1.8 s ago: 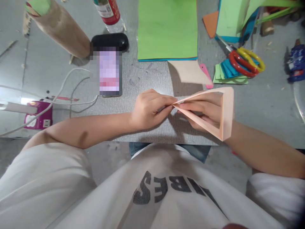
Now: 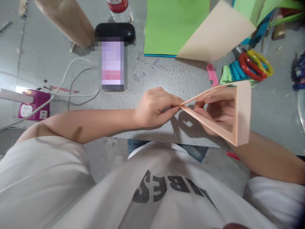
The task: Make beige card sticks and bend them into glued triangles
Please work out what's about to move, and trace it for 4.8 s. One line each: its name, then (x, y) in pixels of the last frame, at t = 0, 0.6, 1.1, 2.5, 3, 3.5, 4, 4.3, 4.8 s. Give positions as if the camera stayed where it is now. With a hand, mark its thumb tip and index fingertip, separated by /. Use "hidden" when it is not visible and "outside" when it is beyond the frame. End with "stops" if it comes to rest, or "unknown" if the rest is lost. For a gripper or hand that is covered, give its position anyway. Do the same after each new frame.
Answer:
beige card triangle: (223, 110) (218, 99) (220, 100) (217, 111) (217, 109) (219, 94) (223, 96) (225, 90) (216, 95)
left hand: (181, 110)/(183, 107) (179, 104)/(180, 105) (178, 106)/(181, 108) (181, 109)/(181, 108) (180, 111)/(180, 115) (177, 113)/(171, 117) (180, 110)/(179, 109) (177, 92)/(173, 96) (179, 86)/(167, 91)
right hand: (182, 118)/(192, 110) (183, 111)/(179, 106) (179, 109)/(186, 105) (188, 108)/(192, 107) (177, 117)/(180, 117) (212, 81)/(215, 70) (218, 75)/(212, 86) (216, 75)/(214, 82) (204, 87)/(202, 92)

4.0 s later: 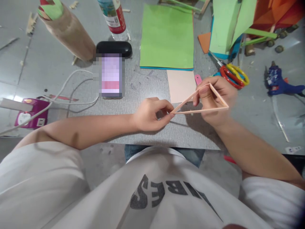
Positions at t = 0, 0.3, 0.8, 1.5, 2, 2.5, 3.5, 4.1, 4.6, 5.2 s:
beige card triangle: (203, 102) (202, 97) (194, 102) (189, 93) (180, 93) (162, 111) (142, 76) (135, 69) (133, 72) (133, 72)
beige card strip: (181, 85) (181, 85) (181, 85) (181, 85) (181, 85) (181, 85) (179, 90) (167, 117) (185, 128) (177, 131)
left hand: (173, 115)/(172, 114) (169, 99)/(167, 102) (171, 94)/(160, 98) (172, 87)/(162, 87) (162, 76)/(159, 80) (169, 84)/(166, 87) (142, 88)/(143, 90) (138, 81)/(142, 83) (163, 143)/(167, 128) (152, 138)/(150, 137)
right hand: (201, 85)/(198, 94) (199, 85)/(200, 90) (191, 94)/(191, 98) (179, 98)/(185, 93) (181, 106)/(185, 89) (185, 103)/(182, 105) (165, 118)/(167, 108) (172, 146)/(167, 146) (206, 142)/(204, 146) (199, 145)/(198, 140)

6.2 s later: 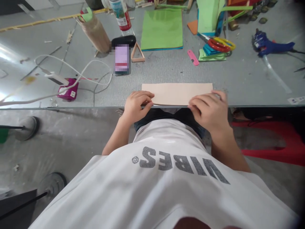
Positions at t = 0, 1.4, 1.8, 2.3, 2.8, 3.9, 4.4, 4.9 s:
left hand: (151, 102)/(150, 105) (156, 101)/(155, 104) (154, 100)/(151, 103) (149, 100)/(145, 103) (148, 99)/(144, 104) (149, 103)/(150, 106) (148, 102)/(147, 104) (148, 101)/(146, 104)
right hand: (190, 105)/(187, 106) (184, 101)/(184, 104) (191, 100)/(190, 103) (202, 99)/(201, 103) (209, 100)/(208, 103) (203, 103)/(200, 107) (203, 100)/(199, 103) (204, 99)/(200, 102)

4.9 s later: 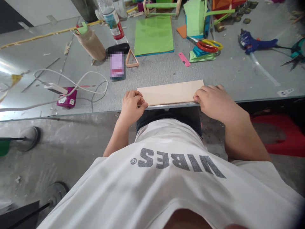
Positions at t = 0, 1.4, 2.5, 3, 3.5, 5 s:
left hand: (144, 104)/(143, 107) (140, 104)/(146, 104) (146, 102)/(149, 103) stops
right hand: (197, 98)/(195, 101) (162, 100)/(162, 101) (159, 98)/(163, 101) (169, 95)/(171, 98) (176, 97)/(179, 100) (196, 92)/(198, 97)

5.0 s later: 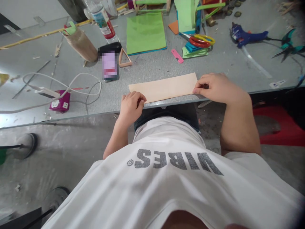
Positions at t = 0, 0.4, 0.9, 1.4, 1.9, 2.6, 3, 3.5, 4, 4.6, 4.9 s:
left hand: (141, 101)/(144, 103) (141, 102)/(144, 103) (133, 105)/(142, 103) (134, 105)/(141, 103) (133, 105)/(141, 103) (131, 107)/(141, 103) (132, 106)/(141, 104) (142, 110)/(149, 104) (144, 104)/(148, 107) (138, 101)/(140, 104) (138, 101)/(140, 103)
right hand: (191, 89)/(193, 93) (193, 89)/(199, 92) (202, 90)/(199, 86) (144, 118)/(137, 107) (161, 113)/(162, 96) (186, 104)/(188, 86) (192, 101)/(191, 93) (184, 102)/(182, 100) (183, 98)/(182, 102) (183, 94)/(188, 97) (181, 93)/(193, 96)

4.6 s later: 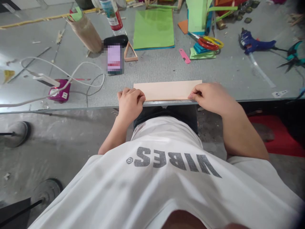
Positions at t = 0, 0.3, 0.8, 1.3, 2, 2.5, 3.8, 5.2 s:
left hand: (141, 98)/(143, 101) (140, 98)/(142, 100) (140, 98)/(142, 99) (132, 96)/(136, 96) (148, 109)/(145, 98) (147, 108)/(144, 97) (158, 109)/(153, 95) (149, 97)/(149, 98)
right hand: (187, 95)/(191, 99) (185, 94)/(196, 98) (187, 92)/(196, 98) (189, 93)/(196, 98) (189, 92)/(189, 96) (148, 119)/(143, 103) (157, 111)/(155, 95) (166, 93)/(163, 96)

